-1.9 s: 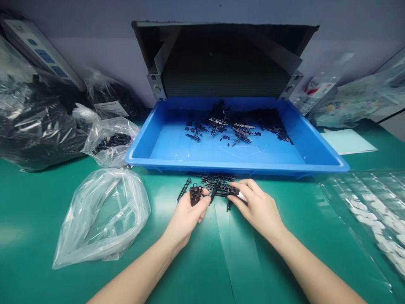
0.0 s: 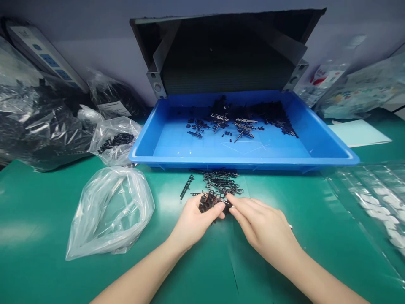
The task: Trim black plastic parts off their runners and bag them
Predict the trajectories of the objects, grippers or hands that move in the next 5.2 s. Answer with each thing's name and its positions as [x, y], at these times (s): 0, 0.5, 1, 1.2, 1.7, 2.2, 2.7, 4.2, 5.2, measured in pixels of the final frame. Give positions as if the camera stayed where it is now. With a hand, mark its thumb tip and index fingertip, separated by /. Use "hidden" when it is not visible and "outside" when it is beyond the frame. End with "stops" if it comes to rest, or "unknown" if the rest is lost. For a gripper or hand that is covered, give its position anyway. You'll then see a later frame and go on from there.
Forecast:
white and black trimming knife: [232, 209] [229, 207] [253, 190] [247, 194] [248, 209] [234, 206] [230, 208] [246, 207] [230, 206]
bunch of black plastic parts: [208, 202] [206, 203] [203, 197] [200, 195] [193, 192] [204, 199] [204, 200] [208, 199] [203, 197]
left hand: [223, 202]/[220, 215] [220, 201]/[211, 216] [218, 196]/[218, 211] [216, 192]/[210, 208] [211, 193]/[207, 194] [223, 201]/[220, 205] [224, 202]/[219, 211] [231, 207]/[226, 207] [223, 199]/[219, 197]
right hand: [235, 206]/[224, 197] [233, 206]/[222, 198] [240, 189]/[237, 180] [236, 193]/[235, 185] [242, 203]/[230, 202] [234, 204]/[224, 193] [233, 208]/[221, 197] [236, 204]/[225, 196] [233, 205]/[223, 195]

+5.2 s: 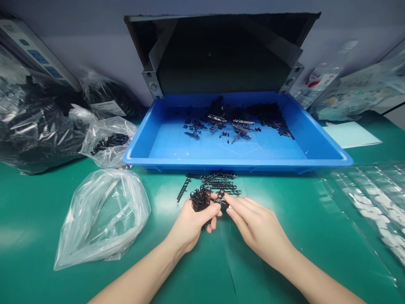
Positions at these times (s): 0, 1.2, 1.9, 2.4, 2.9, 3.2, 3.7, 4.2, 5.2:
white and black trimming knife: [228, 209] [247, 196] [249, 195] [245, 222] [228, 214] [223, 217] [223, 216] [220, 215] [247, 222]
bunch of black plastic parts: [201, 200] [197, 197] [148, 203] [110, 208] stops
bunch of black plastic parts: hidden hidden hidden [217, 227] [213, 207] [212, 208] [213, 207] [212, 208] [211, 224]
left hand: [221, 202]/[217, 200] [212, 202]/[206, 198] [153, 186]/[148, 180] [225, 233]/[224, 229] [212, 207]/[215, 219] [213, 209]/[217, 218] [211, 208]/[216, 215] [217, 210]/[216, 215] [225, 229]/[229, 222]
right hand: [232, 208]/[221, 197] [237, 196]/[234, 183] [242, 197]/[240, 195] [230, 221]/[226, 221] [227, 213]/[215, 206] [224, 218]/[212, 207] [225, 217]/[213, 205] [223, 216]/[214, 204] [238, 217]/[239, 228]

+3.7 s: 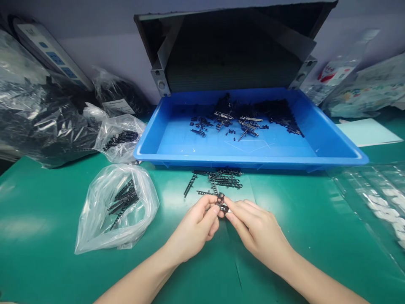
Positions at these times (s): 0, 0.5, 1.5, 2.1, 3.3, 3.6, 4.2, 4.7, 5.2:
white and black trimming knife: [229, 211] [227, 210] [254, 217] [231, 209] [226, 205] [244, 184] [256, 214] [231, 209] [230, 210]
bunch of black plastic parts: [220, 202] [219, 203] [218, 219] [205, 203] [206, 203] [200, 199] [220, 221] [208, 205] [207, 205]
left hand: [218, 203]/[222, 210] [224, 205]/[223, 210] [231, 223]/[235, 217] [223, 205]/[226, 203] [219, 200]/[215, 208] [213, 195]/[204, 207] [234, 223]/[238, 220] [224, 207]/[220, 222] [223, 205]/[219, 221]
right hand: [232, 212]/[220, 200] [230, 211]/[220, 200] [245, 213]/[245, 223] [235, 210]/[221, 200] [228, 204]/[220, 194] [235, 184]/[235, 180] [241, 208]/[241, 217] [234, 211]/[221, 200] [234, 212]/[221, 199]

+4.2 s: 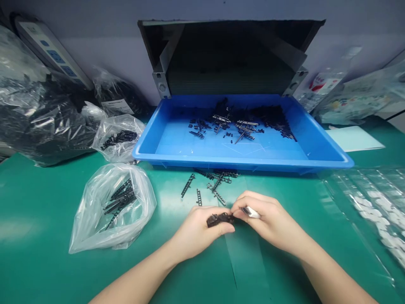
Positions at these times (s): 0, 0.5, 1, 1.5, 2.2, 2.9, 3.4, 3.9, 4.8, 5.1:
white and black trimming knife: [251, 212] [228, 208] [226, 208] [225, 208] [231, 201] [248, 213] [238, 203] [226, 206] [223, 200] [231, 210]
bunch of black plastic parts: [216, 220] [205, 204] [205, 204] [205, 203] [180, 187] [192, 194] [200, 199] [201, 198] [190, 189] [193, 204]
black plastic strip: hidden hidden hidden hidden [215, 197] [230, 198] [215, 193] [218, 195] hidden hidden
black plastic strip: [199, 198] [199, 198] [199, 198] [199, 198] [199, 198] [199, 198] [199, 198] [199, 198] [199, 198] [199, 211]
left hand: [230, 222]/[234, 219] [220, 206]/[217, 220] [220, 204]/[216, 219] [219, 202]/[213, 215] [197, 179]/[200, 184] [211, 189]/[210, 189] [216, 197]/[216, 204] [217, 200]/[216, 199] [200, 191]/[198, 194] [187, 205]/[200, 199]
right hand: [236, 206]/[236, 216] [230, 210]/[218, 200] [230, 211]/[218, 198] [229, 209]/[217, 199] [226, 202]/[226, 201] [236, 204]/[234, 209] [229, 204]/[226, 200] [229, 207]/[217, 196] [228, 204]/[218, 194] [224, 208]/[219, 203]

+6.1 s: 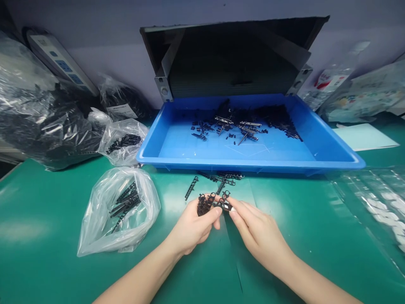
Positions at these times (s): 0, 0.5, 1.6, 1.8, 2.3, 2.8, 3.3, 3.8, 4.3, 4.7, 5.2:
white and black trimming knife: [232, 209] [232, 209] [246, 209] [251, 214] [230, 210] [229, 210] [232, 203] [263, 197] [254, 212] [232, 212] [228, 214]
bunch of black plastic parts: [205, 205] [206, 206] [205, 208] [213, 209] [206, 201] [207, 202] [203, 198] [220, 196] [217, 213] [207, 205] [207, 206]
black plastic strip: [191, 187] [191, 187] [224, 208] [230, 212] [223, 200] [223, 201] hidden hidden hidden hidden hidden
left hand: [222, 205]/[221, 215] [221, 206]/[222, 201] [218, 208]/[212, 218] [230, 219]/[223, 218] [222, 203]/[219, 206] [222, 204]/[220, 205] [214, 197]/[211, 204] [223, 201]/[220, 207] [235, 219]/[227, 219] [225, 207]/[217, 210] [225, 207]/[217, 212]
right hand: [234, 210]/[221, 200] [237, 208]/[225, 199] [233, 207]/[228, 207] [232, 207]/[236, 223] [235, 212]/[222, 201] [235, 211]/[223, 202] [234, 204]/[228, 195] [248, 194]/[244, 189] [232, 204]/[234, 212] [235, 208]/[220, 203] [232, 215]/[220, 207]

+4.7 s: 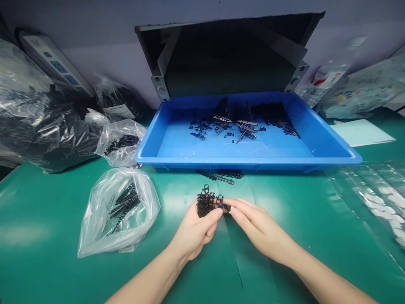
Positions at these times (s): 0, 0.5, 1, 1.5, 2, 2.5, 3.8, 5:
white and black trimming knife: [231, 209] [227, 212] [225, 210] [237, 182] [246, 213] [229, 213] [228, 191] [228, 214]
bunch of black plastic parts: [206, 203] [206, 204] [203, 204] [187, 194] [213, 209] [205, 203] [162, 189] [121, 208]
black plastic strip: hidden hidden hidden hidden hidden hidden [214, 195] [217, 205]
left hand: [223, 205]/[216, 208] [223, 205]/[216, 210] [222, 202]/[213, 212] [203, 190]/[197, 205] [230, 218]/[227, 218] [224, 208]/[222, 217] [177, 188]/[173, 185] [217, 210]/[216, 212]
right hand: [233, 206]/[219, 201] [231, 213]/[219, 205] [229, 211]/[218, 201] [233, 185]/[231, 180] [236, 209]/[225, 207] [234, 215]/[220, 206] [223, 193]/[219, 193] [232, 215]/[218, 204]

